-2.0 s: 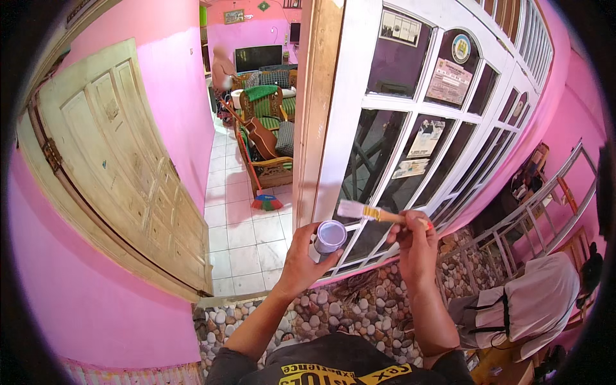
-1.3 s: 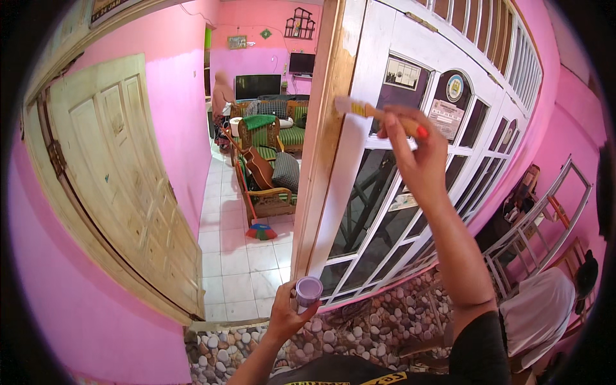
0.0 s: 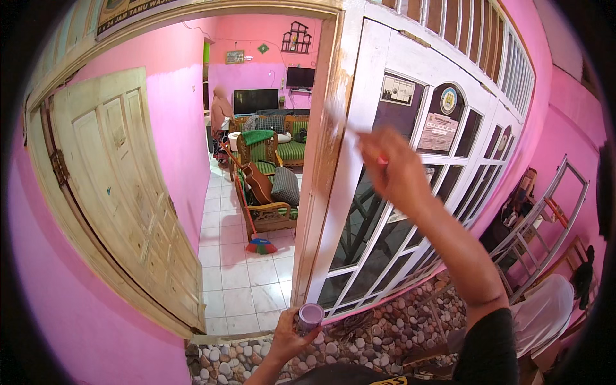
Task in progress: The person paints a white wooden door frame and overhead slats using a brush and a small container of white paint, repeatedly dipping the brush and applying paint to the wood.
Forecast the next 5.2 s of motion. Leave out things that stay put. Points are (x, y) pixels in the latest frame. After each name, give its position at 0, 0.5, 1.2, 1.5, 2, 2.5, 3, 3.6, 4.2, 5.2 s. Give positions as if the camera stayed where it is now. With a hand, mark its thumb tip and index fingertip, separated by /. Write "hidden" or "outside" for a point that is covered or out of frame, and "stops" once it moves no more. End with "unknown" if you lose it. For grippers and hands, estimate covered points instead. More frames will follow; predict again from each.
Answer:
wooden-handled paintbrush with red tip: (354, 132) (389, 66) (367, 110) (345, 186) (358, 155) (352, 154) (357, 135) (371, 63) (378, 36) (400, 34)
small paint container: (310, 319) (315, 314) (314, 303) (311, 299) (311, 297) (308, 300) (308, 303) (308, 307) stops
left hand: (322, 330)/(304, 308) (326, 327)/(308, 303) (324, 318)/(309, 293) (322, 311)/(306, 288) (320, 309)/(305, 286) (318, 312)/(301, 289) (319, 316)/(303, 293) (319, 319)/(303, 297) (317, 322)/(300, 300) (316, 322)/(298, 300)
right hand: (365, 152)/(364, 142) (399, 69)/(397, 63) (375, 119)/(376, 113) (352, 202)/(351, 188) (367, 159)/(367, 151) (360, 159)/(357, 150) (365, 138)/(360, 131) (379, 61)/(378, 65) (397, 23)/(395, 33) (410, 29)/(410, 36)

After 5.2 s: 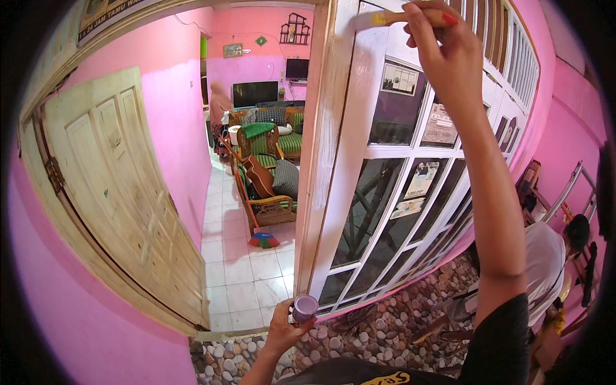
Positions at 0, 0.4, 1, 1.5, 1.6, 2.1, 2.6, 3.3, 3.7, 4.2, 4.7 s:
wooden-handled paintbrush with red tip: (399, 17) (340, 213) (342, 289) (339, 288) (341, 285) (354, 277) (358, 268) (362, 226) (369, 156) (351, 181) (355, 157)
small paint container: (305, 309) (305, 295) (313, 295) (317, 297) (317, 296) (319, 289) (321, 272) (321, 249) (311, 262) (297, 291) (300, 307)
left hand: (317, 322)/(298, 300) (315, 308)/(299, 287) (320, 308)/(308, 283) (322, 310)/(312, 285) (322, 308)/(312, 284) (326, 302)/(313, 278) (330, 285)/(314, 261) (329, 263)/(309, 237) (322, 275)/(303, 251) (309, 304)/(290, 282) (312, 320)/(294, 297)
right hand: (411, 12)/(412, 20) (346, 225)/(343, 214) (348, 289)/(349, 283) (339, 288)/(342, 284) (344, 285)/(347, 281) (368, 269)/(365, 269) (380, 260)/(375, 263) (387, 217)/(379, 224) (382, 145)/(379, 152) (350, 173)/(357, 182) (352, 146)/(360, 158)

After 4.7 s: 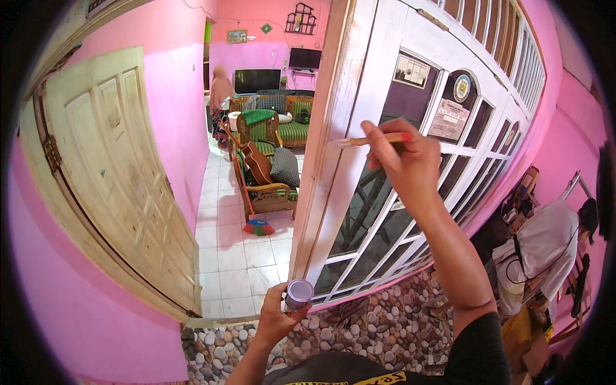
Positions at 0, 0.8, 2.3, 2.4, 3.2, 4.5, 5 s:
wooden-handled paintbrush with red tip: (368, 141) (367, 162) (397, 5) outside outside (352, 174) (393, 89)
small paint container: (298, 295) (298, 299) (289, 306) (289, 306) (288, 306) (287, 309) (290, 311)
left hand: (310, 308)/(292, 284) (310, 312)/(293, 290) (302, 317)/(282, 297) (301, 317)/(282, 297) (301, 317)/(283, 298) (300, 322)/(281, 302) (301, 323)/(284, 302)
right hand: (367, 129)/(372, 142) (367, 165)/(379, 157) outside/(400, 8) outside outside (358, 190)/(360, 176) (391, 114)/(393, 101)

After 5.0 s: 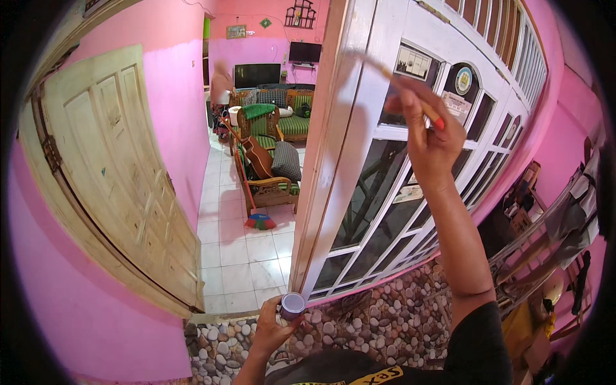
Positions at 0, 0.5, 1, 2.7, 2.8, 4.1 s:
wooden-handled paintbrush with red tip: (394, 81) (329, 244) (347, 199) (388, 98) (403, 63) (359, 270)
small paint container: (292, 306) (289, 309) (291, 309) (296, 304) (296, 303) (310, 286)
left hand: (303, 318)/(286, 297) (300, 321)/(283, 300) (303, 321)/(284, 302) (309, 318)/(289, 296) (310, 317)/(290, 295) (319, 299)/(305, 273)
right hand: (393, 106)/(394, 93) (333, 254)/(333, 241) (349, 220)/(353, 206) (392, 122)/(397, 105) (398, 104)/(402, 87) (368, 260)/(363, 263)

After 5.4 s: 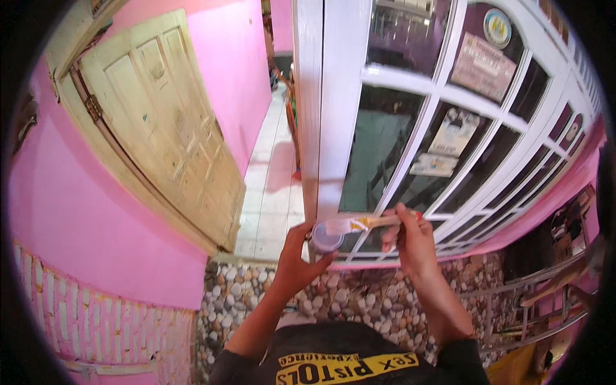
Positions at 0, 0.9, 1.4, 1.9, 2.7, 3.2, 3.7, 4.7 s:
wooden-handled paintbrush with red tip: (373, 222) outside outside outside outside hidden outside (365, 233)
small paint container: (326, 238) (277, 238) (274, 238) (270, 239) (274, 241) (278, 241) (279, 242) (326, 234)
left hand: (332, 254)/(316, 222) (287, 253)/(274, 228) (283, 252)/(271, 228) (280, 253)/(267, 230) (284, 254)/(270, 231) (288, 256)/(275, 232) (290, 256)/(276, 233) (330, 250)/(321, 217)
right hand: (403, 205)/(386, 216) outside outside outside unknown

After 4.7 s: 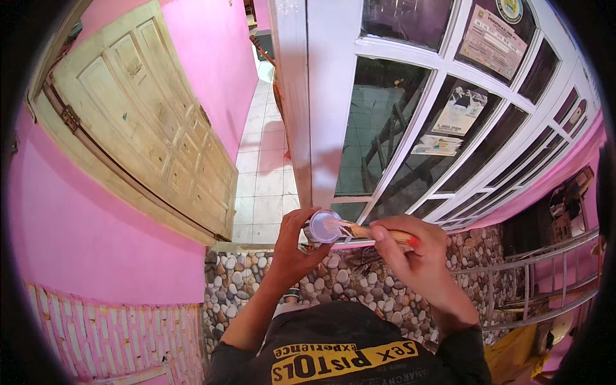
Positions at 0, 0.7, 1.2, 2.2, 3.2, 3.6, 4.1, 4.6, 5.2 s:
wooden-handled paintbrush with red tip: (368, 233) (397, 222) (398, 187) hidden hidden hidden hidden hidden hidden
small paint container: (323, 228) (351, 232) (341, 219) (289, 240) (299, 233) (299, 231) (301, 229) stops
left hand: (329, 244)/(317, 210) (355, 248)/(346, 215) (351, 237)/(335, 202) (303, 251)/(282, 226) (312, 245)/(296, 218) (311, 244)/(296, 217) (312, 243)/(296, 215) (313, 243)/(298, 215) (315, 248)/(302, 217)
right hand: (376, 236)/(379, 225) (409, 214)/(404, 213) (433, 171)/(421, 179) unknown

